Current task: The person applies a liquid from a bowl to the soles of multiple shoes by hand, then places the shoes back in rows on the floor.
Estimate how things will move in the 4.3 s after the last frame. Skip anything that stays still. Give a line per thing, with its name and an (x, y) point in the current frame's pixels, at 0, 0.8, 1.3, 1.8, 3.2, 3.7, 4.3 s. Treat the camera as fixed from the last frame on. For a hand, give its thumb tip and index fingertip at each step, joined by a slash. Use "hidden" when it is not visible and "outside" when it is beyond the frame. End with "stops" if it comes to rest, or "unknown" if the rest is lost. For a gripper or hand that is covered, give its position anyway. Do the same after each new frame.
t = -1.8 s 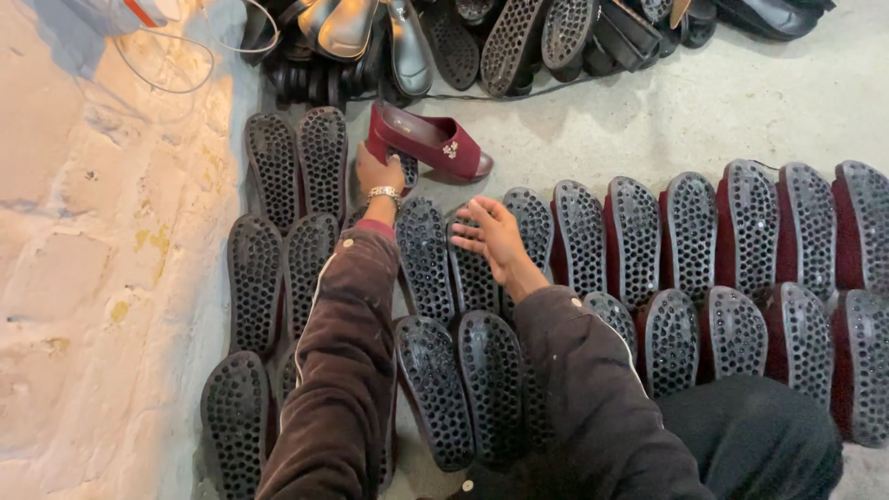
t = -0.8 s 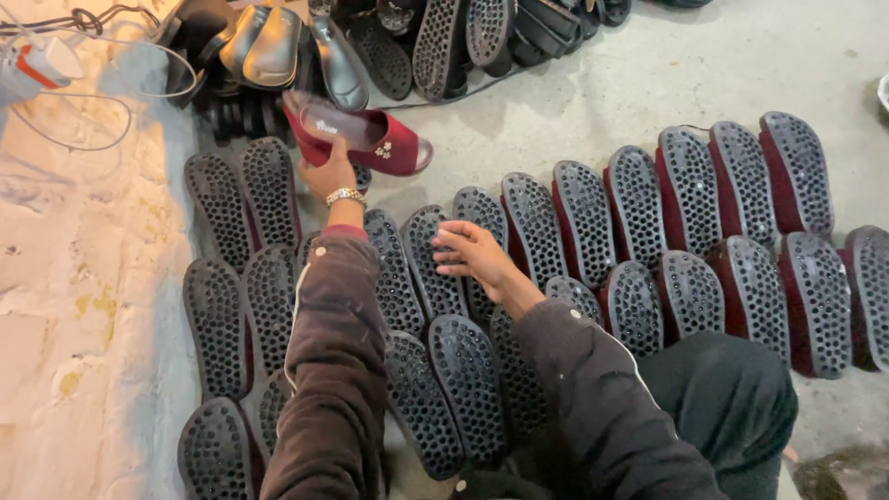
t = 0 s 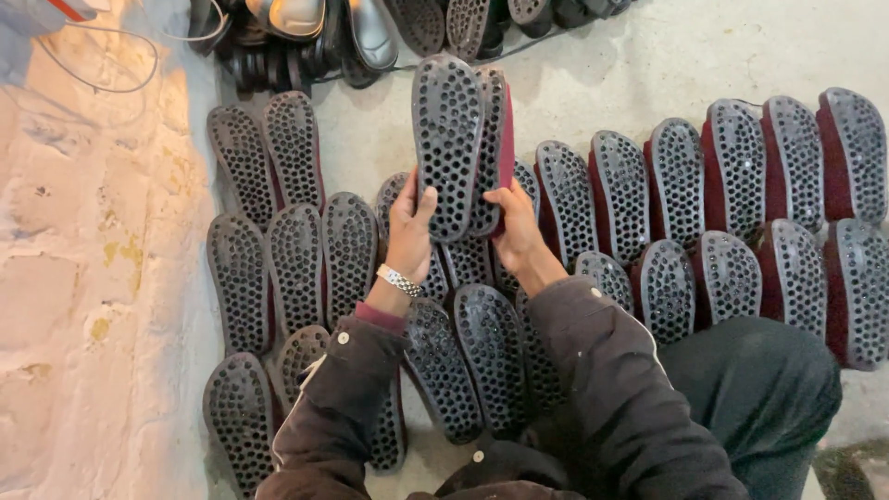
maroon sandal with black honeycomb sole: (447, 146) (487, 144) (525, 171) (543, 182) outside outside outside
maroon sandal with black honeycomb sole: (492, 150) (523, 167) (563, 200) (589, 215) outside outside outside
maroon sandal with black honeycomb sole: (242, 162) (242, 162) (246, 144) (276, 108) outside outside hidden
maroon sandal with black honeycomb sole: (293, 149) (293, 149) (304, 141) (334, 123) outside outside hidden
left hand: (431, 186)/(420, 160) (322, 169)/(274, 181) (307, 182)/(272, 180) (324, 171)/(281, 153) outside/(663, 466) outside/(676, 483) outside
right hand: (488, 198)/(486, 173) (482, 196)/(500, 173) (526, 224)/(542, 196) (558, 234)/(592, 215) outside outside outside

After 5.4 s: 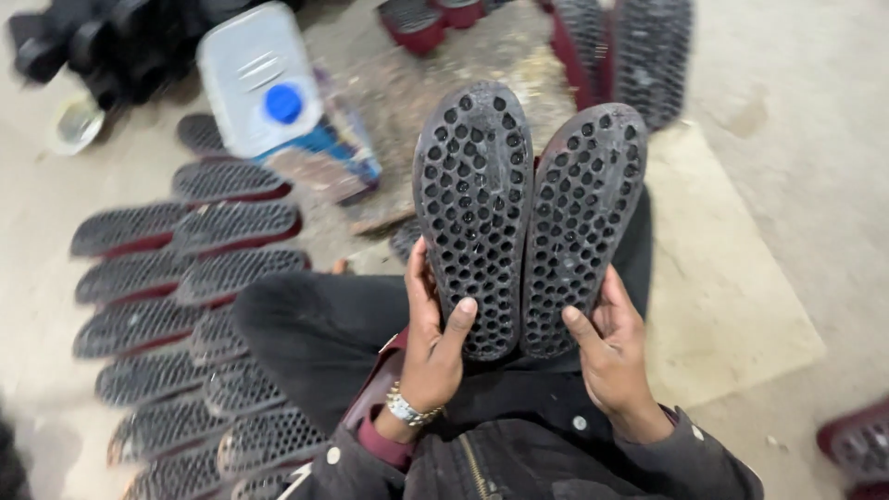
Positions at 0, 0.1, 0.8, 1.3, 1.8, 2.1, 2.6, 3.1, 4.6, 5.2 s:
maroon sandal with black honeycomb sole: (407, 242) (407, 242) (407, 242) (407, 242) (407, 242) (407, 242) (407, 242) (407, 242) (391, 256) (393, 255)
maroon sandal with black honeycomb sole: (583, 225) (641, 224) outside outside outside outside hidden hidden hidden hidden
maroon sandal with black honeycomb sole: (474, 218) (526, 208) (870, 314) (848, 292) (882, 319) (876, 262) (732, 44) stops
maroon sandal with black honeycomb sole: (382, 389) (382, 389) (382, 389) (382, 389) (382, 389) (382, 389) (563, 252) (448, 317) (308, 319) (304, 319)
left hand: (467, 298)/(418, 240) (509, 295)/(464, 218) (786, 359)/(801, 284) (763, 343)/(772, 267) (785, 351)/(798, 276) (772, 320)/(771, 236) (533, 287)/(533, 235) (464, 369)/(414, 286) (363, 345)/(299, 324) (369, 343)/(300, 324)
right hand: (566, 305)/(587, 249) (575, 320)/(608, 249) (822, 399)/outside (783, 392)/outside outside (719, 341)/(885, 322) (689, 101)/(764, 72) (551, 164)/(565, 127) (421, 323)/(437, 233) (430, 328)/(446, 239)

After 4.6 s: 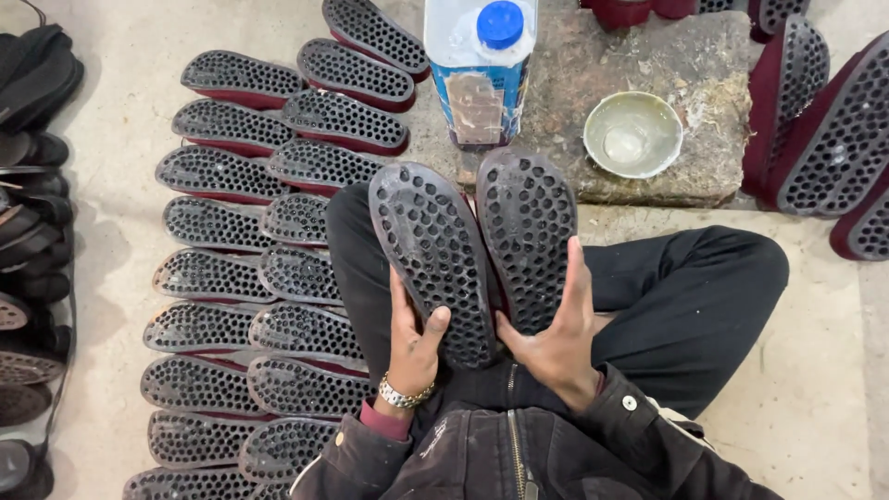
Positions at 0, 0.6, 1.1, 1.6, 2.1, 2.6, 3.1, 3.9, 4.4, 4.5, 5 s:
maroon sandal with black honeycomb sole: (528, 239) (535, 240) (537, 239) (539, 243) (593, 261) (769, 317) outside outside outside stops
maroon sandal with black honeycomb sole: (433, 264) (436, 260) (445, 256) (449, 258) (472, 248) (623, 244) (776, 296) outside (886, 255) (882, 258) outside
left hand: (447, 303)/(392, 252) (452, 303)/(393, 253) (458, 303)/(396, 255) (464, 303)/(397, 251) (485, 309)/(424, 246) (607, 299)/(582, 212) (758, 321)/(730, 242) outside (852, 279)/(841, 191) (842, 288)/(829, 195) (847, 324)/(839, 209)
right hand: (505, 308)/(577, 237) (506, 315)/(583, 247) (506, 317)/(587, 243) (503, 327)/(587, 240) (527, 343)/(628, 274) (651, 385)/(736, 328) outside outside (764, 323)/(789, 308) (745, 329)/(774, 313) (740, 349)/(771, 332)

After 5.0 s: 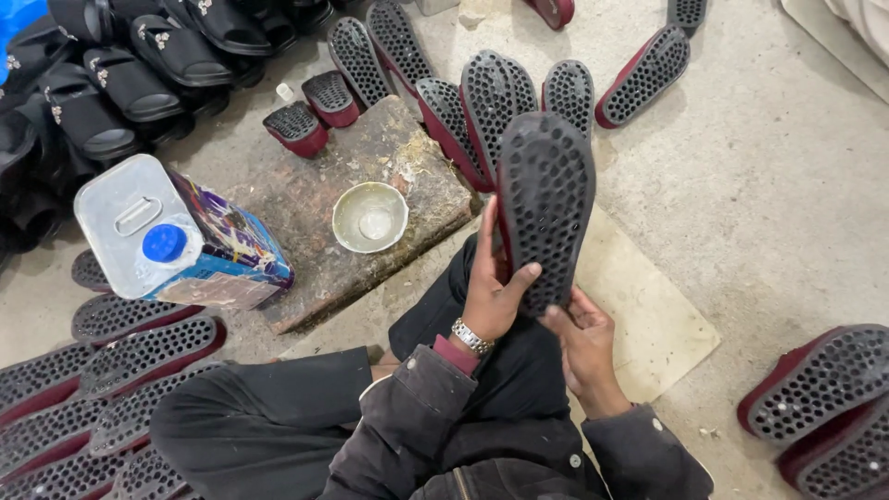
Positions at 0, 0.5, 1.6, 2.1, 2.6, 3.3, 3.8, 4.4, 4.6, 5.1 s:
maroon sandal with black honeycomb sole: (545, 211) (556, 109) hidden hidden hidden (553, 173) stops
maroon sandal with black honeycomb sole: (59, 419) (59, 419) (59, 419) (61, 430) outside (279, 447) (310, 411) (323, 395) (325, 397) (326, 387)
maroon sandal with black honeycomb sole: (47, 369) (47, 369) (47, 369) (52, 380) outside (355, 364) (399, 342) (403, 336) stops
left hand: (545, 262)/(493, 197) (504, 279)/(496, 251) (54, 454)/(18, 462) (80, 407)/(36, 443) outside outside/(293, 486) (346, 477)/(313, 441) (359, 462)/(322, 428) (359, 463)/(321, 425) (358, 457)/(319, 421)
right hand: (542, 307)/(554, 279) (565, 168)/(579, 166) (54, 434)/(26, 432) (72, 396)/(33, 351) outside (358, 491)/(366, 401) (383, 464)/(387, 400) (392, 449)/(397, 387) (393, 451)/(395, 392) (397, 447)/(396, 377)

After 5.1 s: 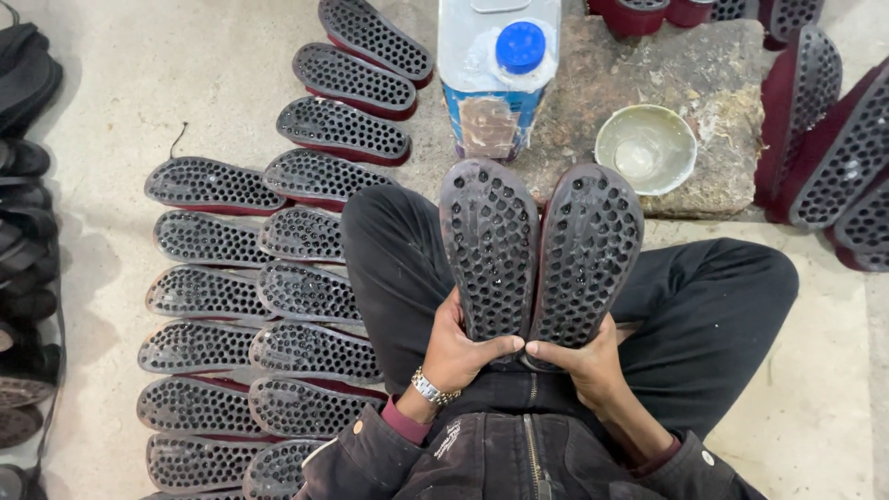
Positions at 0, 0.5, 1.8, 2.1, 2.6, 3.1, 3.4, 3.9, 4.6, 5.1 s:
maroon sandal with black honeycomb sole: (490, 253) (512, 246) (820, 308) outside outside outside outside hidden hidden hidden
maroon sandal with black honeycomb sole: (586, 260) (604, 255) outside outside outside outside outside hidden hidden hidden
left hand: (517, 337)/(495, 282) (538, 329)/(518, 278) (762, 397)/(745, 323) (862, 465)/(837, 400) outside outside outside (800, 315)/(813, 327) (257, 274)/(260, 263) (198, 257)/(197, 263)
right hand: (527, 348)/(563, 291) (539, 342)/(585, 276) (737, 414)/(804, 397) (816, 472)/(867, 486) outside outside outside outside (269, 250)/(261, 220) (175, 190)/(186, 144)

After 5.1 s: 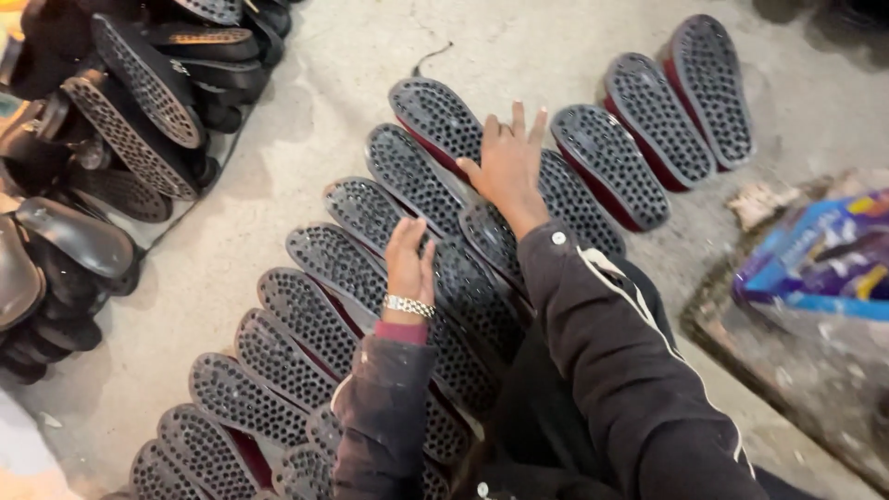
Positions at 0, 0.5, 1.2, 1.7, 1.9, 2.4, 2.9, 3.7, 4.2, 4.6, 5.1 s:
maroon sandal with black honeycomb sole: (414, 176) (422, 162) (410, 136) (419, 130) (399, 127) (458, 156) (573, 321) (688, 429) (704, 436) (799, 464) outside
maroon sandal with black honeycomb sole: (440, 125) (447, 119) (436, 119) (440, 117) (416, 108) (501, 109) (656, 267) (812, 452) (820, 457) (888, 497) outside
left hand: (422, 222)/(407, 217) (448, 169)/(414, 186) (463, 155)/(418, 160) (453, 159)/(449, 148) (439, 161)/(427, 146) (523, 213)/(459, 160) (564, 410)/(557, 336) outside/(666, 444) outside/(687, 450) outside/(757, 475) outside
right hand: (455, 157)/(492, 121) (463, 171)/(494, 129) (457, 148)/(479, 124) (452, 156)/(451, 134) (439, 157)/(439, 117) (528, 185)/(536, 143) (770, 412)/(711, 332) outside outside outside outside

